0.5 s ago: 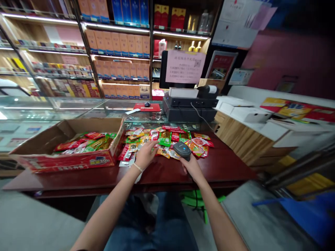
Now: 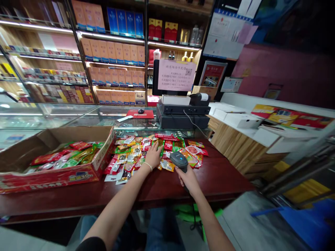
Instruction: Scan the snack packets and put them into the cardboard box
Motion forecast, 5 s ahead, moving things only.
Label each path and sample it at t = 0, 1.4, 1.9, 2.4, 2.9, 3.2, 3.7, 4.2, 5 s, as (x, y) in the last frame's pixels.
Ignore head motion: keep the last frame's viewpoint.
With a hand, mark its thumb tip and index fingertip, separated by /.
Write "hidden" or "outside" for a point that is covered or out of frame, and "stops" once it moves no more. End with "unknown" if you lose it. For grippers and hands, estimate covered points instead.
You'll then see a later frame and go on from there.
dark gray barcode scanner: (179, 160) (165, 164) (165, 163) (166, 164) (163, 162) (162, 164) (158, 162) (149, 161) (200, 165)
large green snack packet: (158, 146) (112, 162) (141, 159) (135, 150) (144, 158) (145, 159) (121, 135) (88, 151) (90, 153)
left hand: (158, 156)/(164, 147) (128, 165)/(127, 161) (134, 163)/(134, 162) (136, 159)/(136, 161) (139, 165)/(139, 166) (139, 166)/(140, 166) (110, 150)/(111, 145) (77, 153)/(81, 147) (176, 161)/(179, 156)
right hand: (175, 167)/(178, 165) (160, 172)/(164, 171) (161, 171)/(166, 172) (161, 171)/(166, 171) (159, 170)/(163, 167) (158, 172)/(163, 170) (153, 170)/(159, 169) (144, 169)/(151, 169) (195, 171)/(198, 170)

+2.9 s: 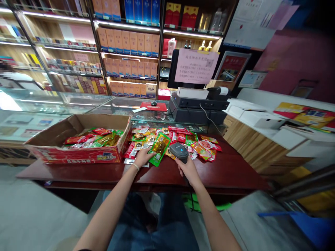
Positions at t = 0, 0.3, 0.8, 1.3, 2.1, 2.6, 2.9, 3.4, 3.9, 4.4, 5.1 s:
dark gray barcode scanner: (179, 151) (178, 153) (175, 151) (167, 149) (216, 158) (227, 160) (224, 158) (185, 153) (168, 157) (166, 157) (170, 150)
large green snack packet: (159, 148) (160, 149) (141, 123) (111, 136) (114, 137) stops
large orange and red snack packet: (202, 150) (202, 150) (202, 150) (202, 150) (202, 150) (204, 146) (192, 142) (153, 143) (145, 142) (145, 142) (106, 123)
left hand: (156, 153)/(154, 154) (155, 154)/(155, 154) (132, 136)/(132, 132) (104, 136)/(106, 131) (191, 152)/(194, 148) (202, 154)/(207, 152) (191, 146)/(188, 147) (154, 146)/(153, 145) (145, 145)/(144, 141) (145, 145)/(143, 142) (109, 128)/(111, 123)
right hand: (176, 158)/(179, 156) (175, 160)/(178, 159) (170, 158)/(174, 158) (162, 156)/(167, 157) (211, 163)/(214, 163) (223, 164)/(225, 165) (218, 162)/(220, 164) (182, 159)/(184, 156) (166, 164)/(169, 155) (164, 165)/(165, 155) (165, 158)/(169, 154)

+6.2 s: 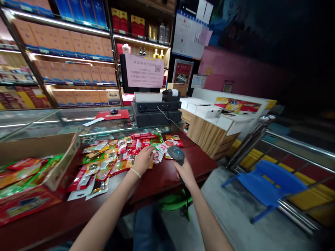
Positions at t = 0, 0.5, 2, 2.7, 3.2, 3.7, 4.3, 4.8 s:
dark gray barcode scanner: (176, 154) (182, 152) (141, 161) (133, 158) (121, 161) (160, 156) (173, 155) (159, 159)
large red snack packet with white label: (171, 144) (169, 144) (123, 159) (66, 141) (16, 170) (20, 169) stops
small pink and white snack packet: hidden hidden hidden hidden hidden (145, 157) (156, 155) (125, 159)
left hand: (153, 153)/(156, 148) (166, 151)/(168, 147) (108, 164)/(109, 164) (29, 160)/(33, 152) (34, 173)/(40, 165) (132, 157)/(134, 151) (155, 162)/(159, 158) (126, 160)/(126, 160)
right hand: (173, 161)/(175, 158) (179, 157)/(180, 155) (138, 170)/(141, 165) (127, 168)/(134, 164) (118, 171)/(123, 165) (156, 164)/(160, 159) (169, 161)/(172, 161) (155, 166)/(158, 162)

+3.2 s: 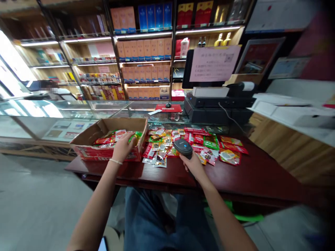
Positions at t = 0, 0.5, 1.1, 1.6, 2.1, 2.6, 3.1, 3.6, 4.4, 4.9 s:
dark gray barcode scanner: (183, 147) (222, 155) (239, 159) (222, 157) (208, 157) (196, 157) (192, 151) (187, 151) (185, 149) (180, 155)
small pink and white snack packet: hidden (205, 151) (214, 153) (184, 147) (176, 147) (175, 147) (127, 132) hidden hidden hidden
left hand: (135, 138)/(137, 134) (192, 147)/(194, 142) (211, 159)/(214, 157) (184, 148)/(183, 148) (178, 148)/(176, 148) (176, 146)/(176, 147) (128, 133)/(128, 127) (157, 144)/(161, 140) (161, 145)/(161, 145) (159, 143)/(160, 144)
right hand: (180, 155)/(184, 151) (218, 161)/(220, 158) (233, 164)/(236, 166) (217, 163)/(219, 160) unknown

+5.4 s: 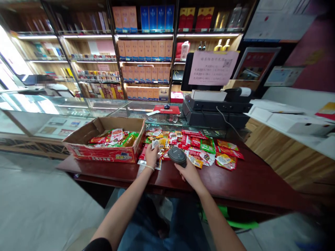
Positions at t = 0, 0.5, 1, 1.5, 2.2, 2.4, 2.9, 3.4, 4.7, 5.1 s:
dark gray barcode scanner: (177, 156) (179, 150) (186, 150) (187, 152) (181, 154) (179, 155) (182, 155) (173, 149) (226, 163) (214, 163)
small yellow and silver snack packet: (157, 145) (122, 137) (121, 141) (121, 141) (121, 141) (121, 141) (121, 141) hidden hidden hidden
small yellow and white snack packet: hidden hidden (165, 145) (165, 142) (161, 148) (161, 148) (158, 145) (114, 133) hidden hidden
small white-edged snack packet: hidden hidden hidden hidden hidden hidden hidden hidden (187, 152) (180, 146)
left hand: (158, 144)/(157, 143) (125, 137)/(125, 131) (164, 148)/(167, 142) (168, 150)/(169, 145) (159, 146)/(156, 147) (158, 146)/(155, 147) (159, 145)/(155, 143) (116, 136)/(116, 129) (195, 160)/(199, 158) (179, 151)/(186, 145)
right hand: (175, 163)/(178, 157) (175, 157)/(178, 155) (182, 157)/(185, 157) (182, 158)/(186, 159) (179, 161)/(181, 157) (177, 163)/(179, 158) (179, 161)/(181, 158) (169, 156)/(173, 156) (221, 169)/(225, 174) (210, 170)/(212, 171)

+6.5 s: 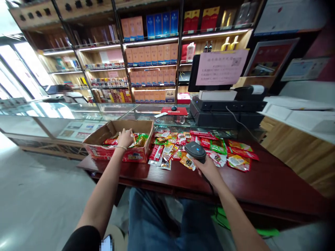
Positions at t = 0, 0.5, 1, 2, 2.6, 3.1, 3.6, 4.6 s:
dark gray barcode scanner: (196, 151) (207, 156) (219, 165) (212, 162) (212, 162) (212, 162) (212, 162) (206, 163)
small orange snack packet: (188, 162) (188, 162) (191, 160) (180, 152) (173, 151) (174, 153) (174, 150) (171, 142)
left hand: (132, 136)/(133, 129) (163, 138)/(165, 132) (195, 167)/(190, 157) (184, 154)/(179, 153) (175, 149)/(176, 146) (173, 146)/(178, 153) (176, 149)/(176, 147) (175, 142)/(175, 138)
right hand: (191, 159)/(195, 159) (202, 163)/(207, 164) (214, 173)/(218, 176) (209, 169)/(214, 172) (208, 169)/(214, 172) (208, 169)/(213, 171) (207, 169)/(213, 172) (204, 173)/(205, 165)

